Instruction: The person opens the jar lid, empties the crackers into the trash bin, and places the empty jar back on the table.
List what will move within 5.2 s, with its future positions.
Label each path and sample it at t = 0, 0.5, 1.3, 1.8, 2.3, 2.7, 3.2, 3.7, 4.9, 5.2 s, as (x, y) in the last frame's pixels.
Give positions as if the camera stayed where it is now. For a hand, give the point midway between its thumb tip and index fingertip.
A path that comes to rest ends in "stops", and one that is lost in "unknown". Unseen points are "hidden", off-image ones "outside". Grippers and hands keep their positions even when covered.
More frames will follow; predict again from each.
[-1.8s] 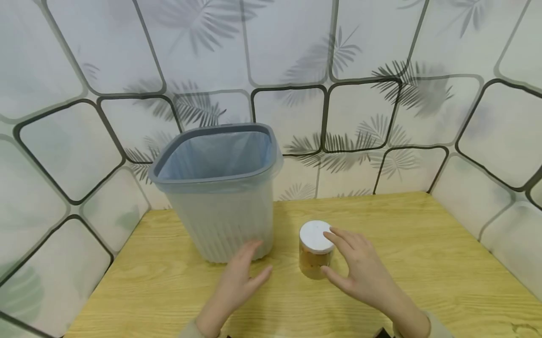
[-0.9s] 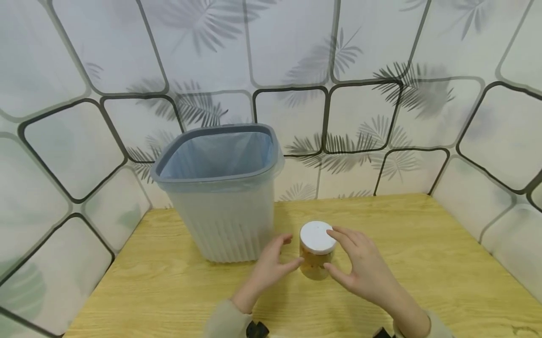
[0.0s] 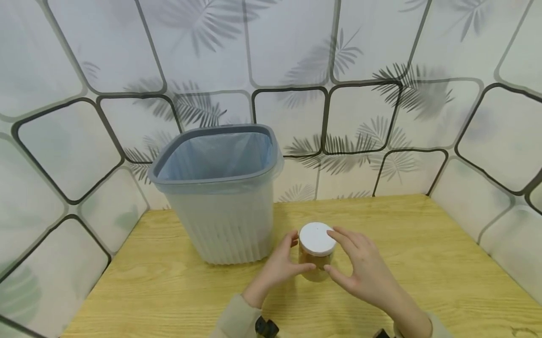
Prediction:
clear plastic jar of crackers: (315, 261) (315, 261) (315, 262) (315, 262) (314, 262) (312, 265) (303, 276) (303, 276) (300, 272) (298, 273)
round white jar lid: (318, 238) (318, 238) (318, 238) (318, 238) (318, 238) (314, 241) (304, 254) (303, 252) (301, 250) (299, 251)
right hand: (326, 249) (327, 247) (326, 249) (325, 248) (326, 247) (326, 247) (324, 251) (325, 238) (300, 247) (298, 252)

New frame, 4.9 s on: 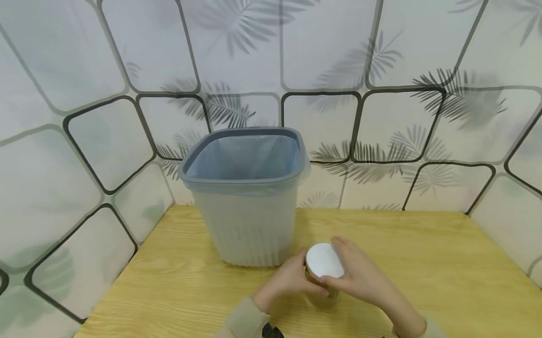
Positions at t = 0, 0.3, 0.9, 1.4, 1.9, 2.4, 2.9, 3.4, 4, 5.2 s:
clear plastic jar of crackers: (322, 284) (320, 285) (319, 293) (317, 296) (316, 298) (317, 291) (320, 282) (320, 288) (319, 291) (320, 295)
round white jar lid: (325, 262) (323, 263) (321, 272) (318, 275) (318, 276) (320, 270) (326, 261) (327, 269) (324, 272) (324, 272)
left hand: (325, 269) (325, 270) (327, 282) (325, 286) (330, 287) (325, 274) (328, 267) (330, 276) (327, 278) (326, 280)
right hand: (323, 257) (321, 262) (317, 273) (315, 277) (315, 276) (316, 268) (321, 259) (319, 269) stops

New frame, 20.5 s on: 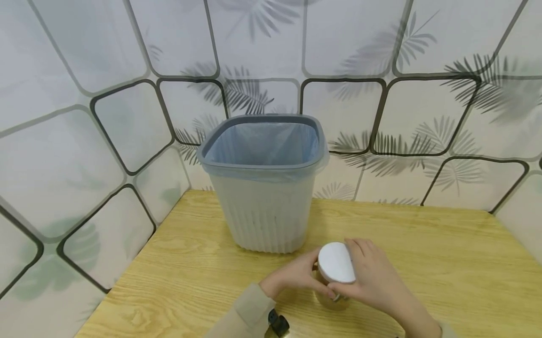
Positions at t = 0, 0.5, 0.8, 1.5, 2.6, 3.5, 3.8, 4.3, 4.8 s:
round white jar lid: (338, 263) (339, 263) (340, 263) (339, 263) (341, 262) (342, 259) (345, 257) (361, 245) (371, 239)
right hand: (335, 262) (336, 262) (339, 262) (337, 261) (337, 260) (341, 258) (344, 255) (359, 246) (369, 240)

